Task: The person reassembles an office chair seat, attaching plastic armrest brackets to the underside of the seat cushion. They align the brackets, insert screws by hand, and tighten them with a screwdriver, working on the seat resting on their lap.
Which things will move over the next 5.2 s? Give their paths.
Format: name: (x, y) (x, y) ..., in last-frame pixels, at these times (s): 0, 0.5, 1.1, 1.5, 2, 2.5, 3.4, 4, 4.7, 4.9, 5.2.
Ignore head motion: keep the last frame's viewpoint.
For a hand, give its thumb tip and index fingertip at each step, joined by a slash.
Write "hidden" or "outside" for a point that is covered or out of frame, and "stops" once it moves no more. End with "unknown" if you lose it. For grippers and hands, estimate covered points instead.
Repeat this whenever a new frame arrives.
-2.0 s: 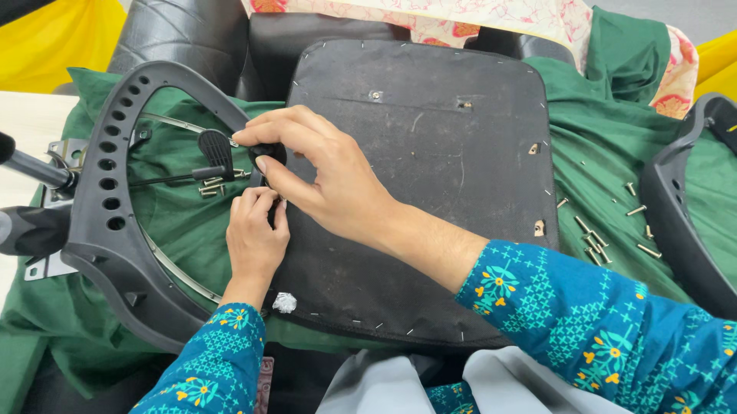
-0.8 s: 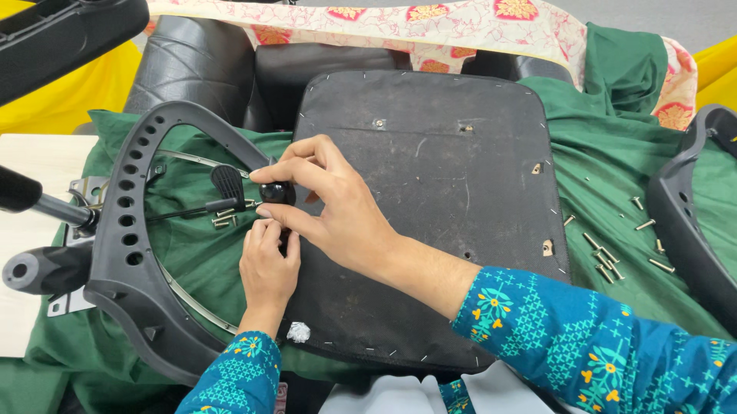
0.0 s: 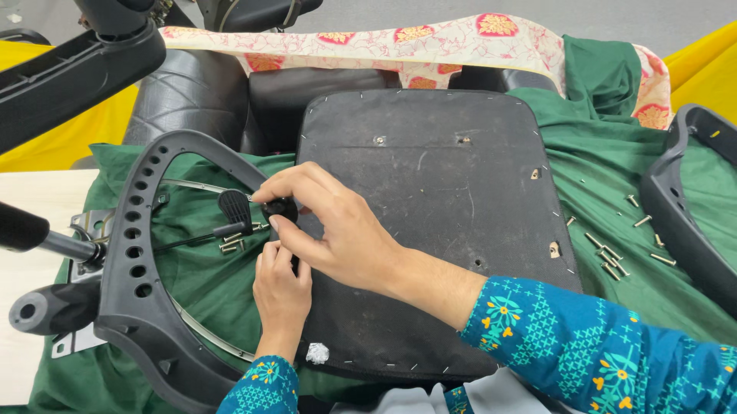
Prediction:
black-handled screwdriver: (280, 212) (286, 210) (286, 210) (279, 217) (282, 211) (279, 217) (301, 212) (409, 197) (415, 208) stops
left hand: (305, 253)/(297, 248) (305, 253)/(299, 247) (305, 251)/(297, 244) (307, 255)/(300, 240) (307, 252)/(298, 246) (305, 253)/(299, 245) (304, 251)/(299, 241) (314, 242)/(299, 252) (307, 255)/(300, 249) (310, 247)/(294, 254) (312, 251)/(301, 242)
right hand: (278, 224)/(262, 199) (276, 218)/(261, 200) (284, 221)/(263, 193) (270, 240)/(256, 201) (275, 225)/(260, 198) (279, 228)/(259, 203) (285, 231)/(273, 181) (427, 210)/(430, 198) (433, 224)/(424, 205) stops

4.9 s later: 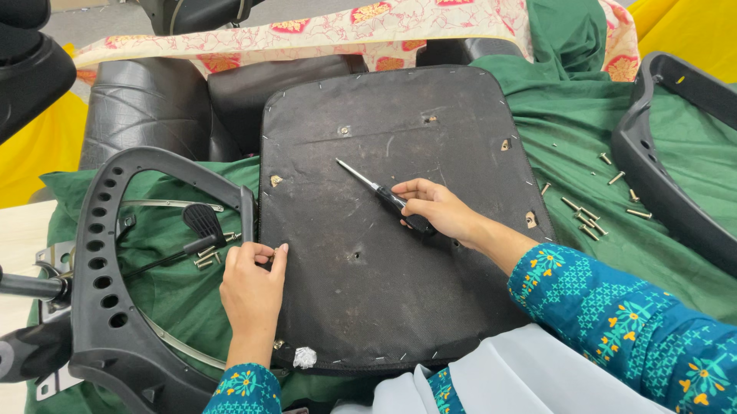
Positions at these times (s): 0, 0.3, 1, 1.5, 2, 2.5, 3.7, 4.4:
left hand: (283, 248)/(269, 257) (286, 252)/(274, 244) (282, 249)/(269, 259) (282, 258)/(278, 241) (282, 244)/(267, 258) (287, 255)/(280, 245) (282, 255)/(275, 243) (280, 245)/(267, 255)

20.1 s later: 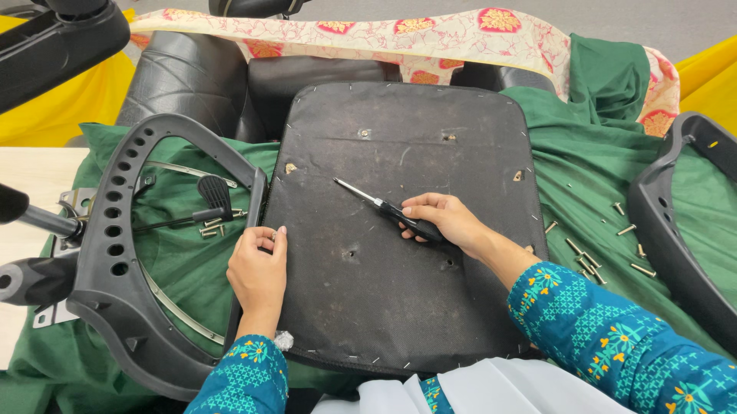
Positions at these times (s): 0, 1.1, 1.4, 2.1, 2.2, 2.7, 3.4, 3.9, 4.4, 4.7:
black-handled screwdriver: (387, 207) (387, 207) (386, 207) (390, 206) (390, 206) (387, 205) (391, 205) (397, 208) (422, 226) (476, 220)
silver screw: hidden hidden (277, 236) (278, 232) (278, 231) hidden hidden hidden (348, 219) (409, 227)
left hand: (282, 230)/(273, 237) (281, 227)/(271, 241) (280, 235)/(280, 230) (280, 233)/(278, 227) (281, 232)/(277, 229) (283, 226)/(274, 232) (281, 227)/(270, 235) (278, 218)/(274, 221) (354, 221)/(348, 214) (414, 228)/(411, 219)
right hand: (408, 209)/(401, 207) (408, 208)/(400, 206) (408, 209)/(401, 207) (410, 206)/(404, 204) (410, 206)/(404, 204) (409, 207)/(402, 205) (411, 207)/(405, 206) (417, 212)/(410, 211) (434, 241)/(431, 227) (469, 244)/(463, 237)

